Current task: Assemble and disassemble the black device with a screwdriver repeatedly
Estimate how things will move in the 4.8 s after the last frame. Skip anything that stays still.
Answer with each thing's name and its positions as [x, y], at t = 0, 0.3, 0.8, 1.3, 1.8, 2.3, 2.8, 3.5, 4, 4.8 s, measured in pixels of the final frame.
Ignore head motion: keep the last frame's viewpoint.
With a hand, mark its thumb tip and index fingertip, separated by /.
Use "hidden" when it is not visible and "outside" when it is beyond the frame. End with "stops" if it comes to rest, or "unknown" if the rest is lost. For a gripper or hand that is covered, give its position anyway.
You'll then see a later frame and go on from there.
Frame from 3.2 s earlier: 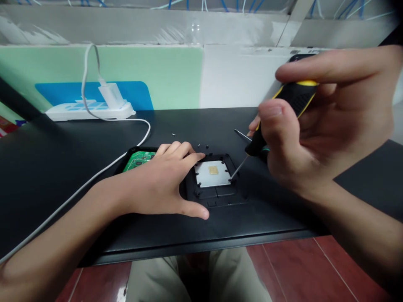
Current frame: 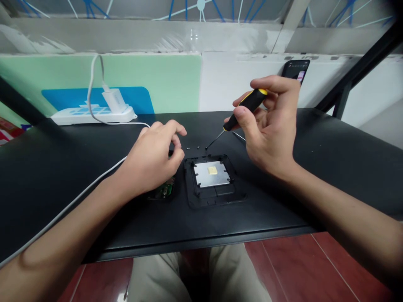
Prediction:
black and yellow screwdriver: [239, 113] [239, 114] [246, 113] [233, 122] [230, 122] [231, 122] [232, 121] [233, 123] [232, 121] [222, 117]
small black screw: [206, 148] [206, 149] [207, 157] [200, 174] stops
left hand: [179, 147]/[185, 138] [184, 153]/[190, 142] [187, 160]/[194, 151] [203, 215]/[203, 162] [203, 215]/[199, 167] [204, 214]/[194, 179] [202, 215]/[195, 180] [202, 215]/[195, 180] [200, 215]/[194, 180] [200, 213]/[194, 172]
right hand: [234, 113]/[250, 85] [233, 113]/[249, 88] [251, 99]/[263, 78] [233, 106]/[238, 94] [228, 109]/[234, 94] [228, 107]/[233, 91] [230, 107]/[239, 95] [230, 108]/[243, 95] [232, 109]/[244, 92] [230, 111]/[224, 68]

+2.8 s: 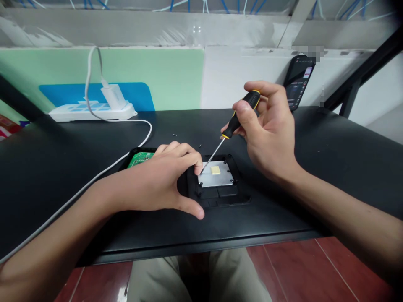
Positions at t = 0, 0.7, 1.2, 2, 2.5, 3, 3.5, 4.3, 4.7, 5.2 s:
black and yellow screwdriver: [237, 118] [238, 120] [238, 118] [228, 112] [207, 110] [216, 112] [223, 106] [227, 108] [220, 104] [220, 112]
left hand: [204, 216]/[196, 180] [204, 216]/[197, 179] [202, 217]/[196, 180] [202, 215]/[195, 172] [206, 214]/[202, 163] [205, 212]/[205, 159] stops
right hand: [236, 102]/[245, 90] [236, 104]/[250, 90] [239, 104]/[252, 85] [238, 105]/[233, 56] [214, 96]/[190, 53] [231, 96]/[211, 45] [208, 110]/[215, 56] [209, 115]/[212, 72] [212, 115]/[217, 46] [234, 111]/[220, 48]

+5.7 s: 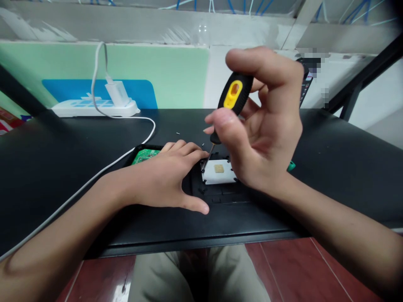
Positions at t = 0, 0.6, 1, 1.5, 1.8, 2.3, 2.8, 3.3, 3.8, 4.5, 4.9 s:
black and yellow screwdriver: [232, 110] [236, 108] [225, 102] [228, 109] [230, 103] [224, 108] [226, 110] [227, 113] [233, 103] [221, 111] [220, 104]

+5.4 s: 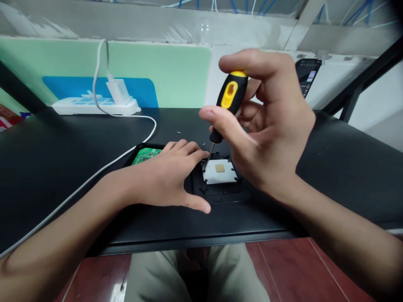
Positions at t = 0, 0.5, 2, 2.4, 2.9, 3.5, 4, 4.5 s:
black and yellow screwdriver: [226, 106] [227, 104] [239, 124] [233, 135] [242, 134] [258, 132] stops
black cover with metal plate: [220, 176] [220, 176] [220, 176] [220, 176] [220, 176] [220, 176] [200, 184] [224, 181]
green circuit board: [145, 155] [145, 155] [145, 155] [145, 155] [145, 155] [145, 155] [154, 163] [166, 166]
black plastic case tray: [134, 153] [134, 153] [134, 153] [134, 153] [134, 153] [134, 153] [152, 167] [164, 171]
left hand: [209, 208]/[211, 157] [210, 208]/[212, 157] [207, 207]/[212, 161] [207, 207]/[213, 161] [207, 210]/[212, 159] [186, 197]/[189, 141] [144, 200]/[149, 140] [162, 203]/[164, 146]
right hand: [213, 106]/[218, 67] [215, 108]/[217, 67] [234, 125]/[233, 116] [230, 135]/[230, 129] [225, 126]/[232, 119] [218, 121]/[217, 119] [186, 197]/[185, 175] [216, 191]/[211, 180]

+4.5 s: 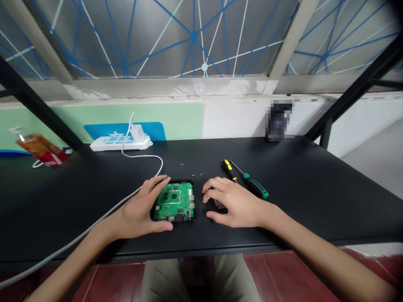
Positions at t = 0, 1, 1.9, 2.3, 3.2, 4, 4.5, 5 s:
black cover with metal plate: [217, 206] [234, 205] stops
green circuit board: [174, 202] [195, 200] [195, 199] [195, 200] [193, 195] [193, 191] [203, 163] [193, 172]
black plastic case tray: [173, 206] [194, 204] [194, 202] [194, 202] [193, 205] [192, 211] [192, 198] [191, 202]
left hand: [171, 224]/[171, 179] [189, 229]/[189, 177] [187, 224]/[187, 177] [186, 225]/[186, 178] [186, 223]/[183, 175] [187, 225]/[178, 166] [187, 223]/[186, 175] [189, 221]/[183, 168]
right hand: [209, 215]/[206, 205] [205, 204]/[204, 183] [221, 213]/[208, 194] [221, 216]/[210, 196] [219, 207]/[203, 185] [212, 198]/[203, 173] [219, 175]/[220, 149] [211, 185]/[215, 156]

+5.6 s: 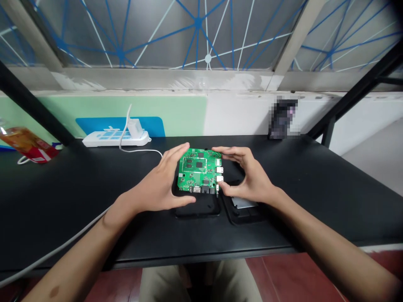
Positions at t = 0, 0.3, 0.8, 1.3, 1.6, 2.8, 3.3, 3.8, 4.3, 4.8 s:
green circuit board: [200, 171] [200, 175] [197, 172] [198, 173] [199, 173] [198, 176] [194, 172] [194, 182] [196, 168] [196, 172]
left hand: [195, 199]/[193, 143] [190, 196]/[190, 148] [188, 193]/[185, 148] [189, 194]/[186, 149] [190, 194]/[186, 149] [194, 190]/[200, 156] [197, 196]/[177, 145] [205, 215]/[186, 151] [198, 194]/[175, 142] [194, 194]/[184, 144]
right hand: [220, 184]/[224, 155] [218, 187]/[223, 156] [214, 195]/[219, 147] [206, 200]/[210, 148] [206, 197]/[213, 146] [201, 196]/[202, 154] [206, 211]/[214, 145] [203, 218]/[206, 150] [204, 195]/[216, 142] [207, 194]/[214, 144]

